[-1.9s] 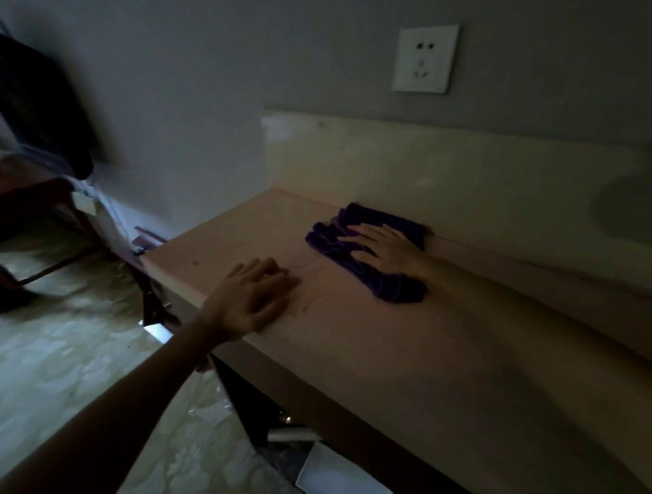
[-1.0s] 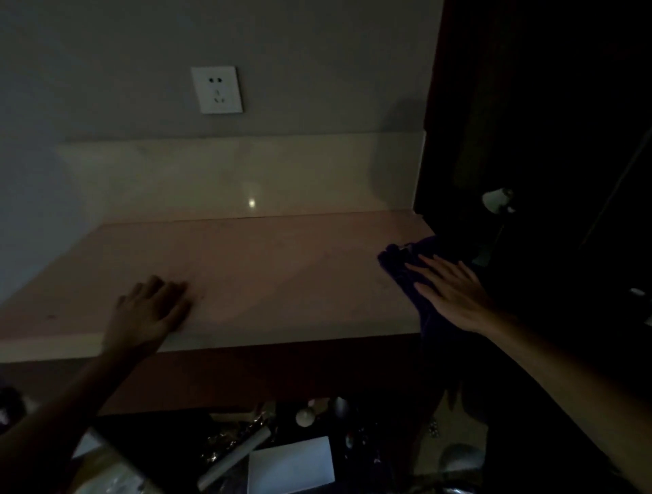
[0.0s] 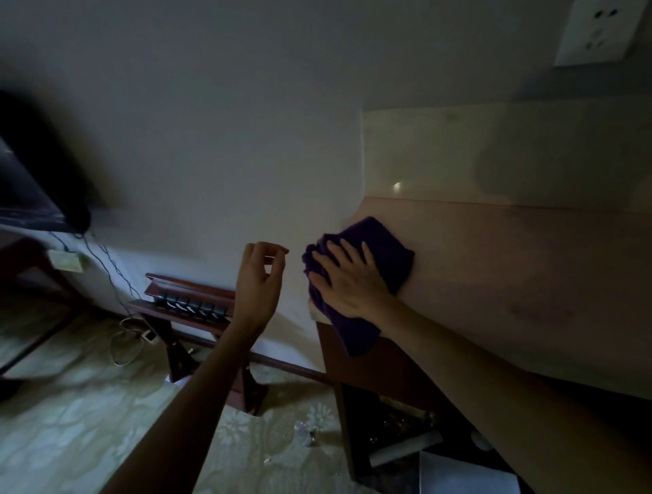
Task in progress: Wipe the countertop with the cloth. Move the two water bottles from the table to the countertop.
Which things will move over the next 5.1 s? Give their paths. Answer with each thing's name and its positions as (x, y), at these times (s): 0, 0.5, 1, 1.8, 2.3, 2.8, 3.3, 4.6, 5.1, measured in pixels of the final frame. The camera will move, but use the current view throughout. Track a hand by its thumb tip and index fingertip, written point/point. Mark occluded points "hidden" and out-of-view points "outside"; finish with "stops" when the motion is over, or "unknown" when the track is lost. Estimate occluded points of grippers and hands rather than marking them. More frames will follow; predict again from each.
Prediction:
purple cloth: (359, 275) (381, 284) outside outside outside hidden hidden hidden hidden
left hand: (280, 253)/(285, 253) (324, 260)/(320, 260) (569, 262)/(568, 256) outside outside outside outside outside outside
right hand: (313, 271)/(315, 251) (355, 323)/(334, 290) outside/(634, 268) outside outside outside outside (18, 488)/(28, 491) outside

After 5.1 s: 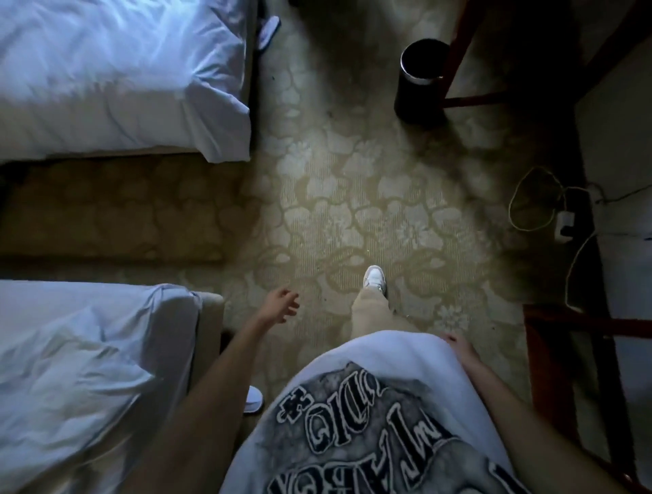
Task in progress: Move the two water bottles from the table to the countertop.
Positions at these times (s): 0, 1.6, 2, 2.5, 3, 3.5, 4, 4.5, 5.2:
blue-capped water bottle: hidden outside outside outside outside (347, 88) (360, 322) outside outside
small white-capped water bottle: hidden outside outside outside outside (414, 60) (458, 295) outside outside
left hand: (296, 293)/(298, 301) outside outside outside outside (402, 64)/(424, 85) (449, 305)/(460, 318) outside outside
right hand: (440, 342)/(439, 347) outside outside outside outside (358, 81)/(351, 107) (379, 323)/(361, 344) outside outside

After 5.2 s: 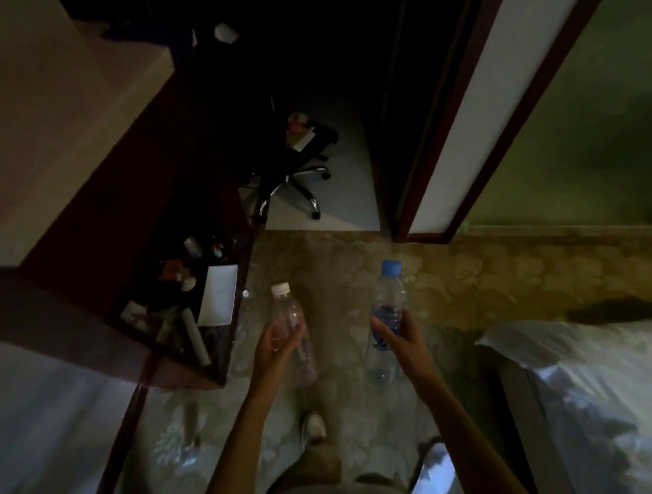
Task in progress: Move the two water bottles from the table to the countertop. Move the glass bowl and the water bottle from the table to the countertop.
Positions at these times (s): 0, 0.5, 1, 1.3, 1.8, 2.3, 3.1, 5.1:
blue-capped water bottle: (386, 322) (331, 161) (195, 1) outside outside outside outside hidden
small white-capped water bottle: (292, 334) (278, 178) (146, 25) outside outside outside outside hidden
left hand: (309, 325)/(296, 322) (287, 170)/(277, 173) (153, 16)/(144, 18) outside outside outside (51, 24)/(9, 18) (391, 418)/(387, 415)
right hand: (373, 323)/(380, 308) (324, 163)/(326, 161) (188, 1)/(184, 1) outside outside outside outside (240, 462)/(241, 459)

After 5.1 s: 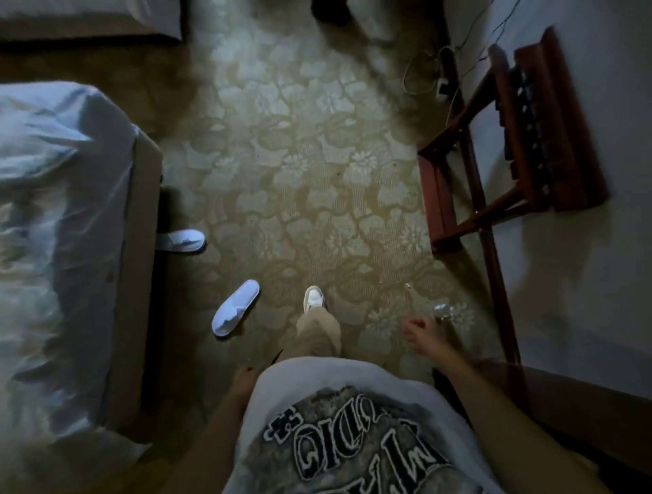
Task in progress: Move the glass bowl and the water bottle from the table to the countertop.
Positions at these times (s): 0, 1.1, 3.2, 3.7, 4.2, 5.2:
small white-capped water bottle: hidden hidden outside outside outside (255, 147)
clear glass bowl: hidden hidden hidden outside outside (338, 147)
left hand: (263, 369)/(266, 372) (220, 54)/(227, 64) unknown
right hand: (406, 324)/(405, 325) outside outside outside outside (282, 135)/(254, 165)

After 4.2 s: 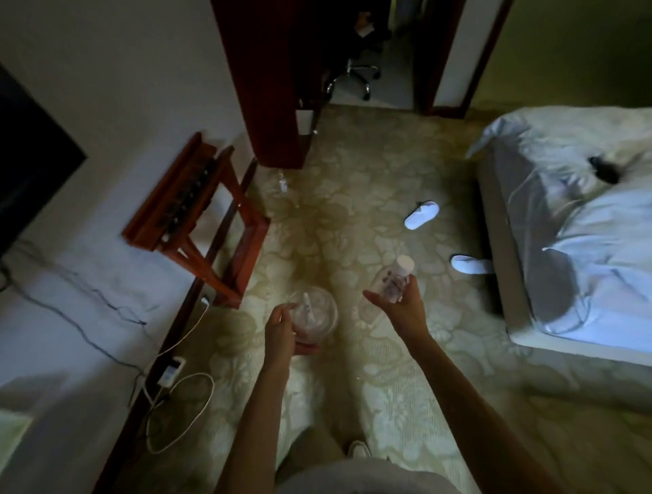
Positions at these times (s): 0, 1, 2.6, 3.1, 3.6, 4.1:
small white-capped water bottle: (387, 286) (402, 117) outside outside outside outside
clear glass bowl: (310, 315) (355, 117) outside outside outside outside
left hand: (288, 308)/(303, 308) (343, 109)/(349, 115) outside outside outside outside
right hand: (365, 294)/(390, 275) (386, 115)/(403, 117) outside outside outside outside

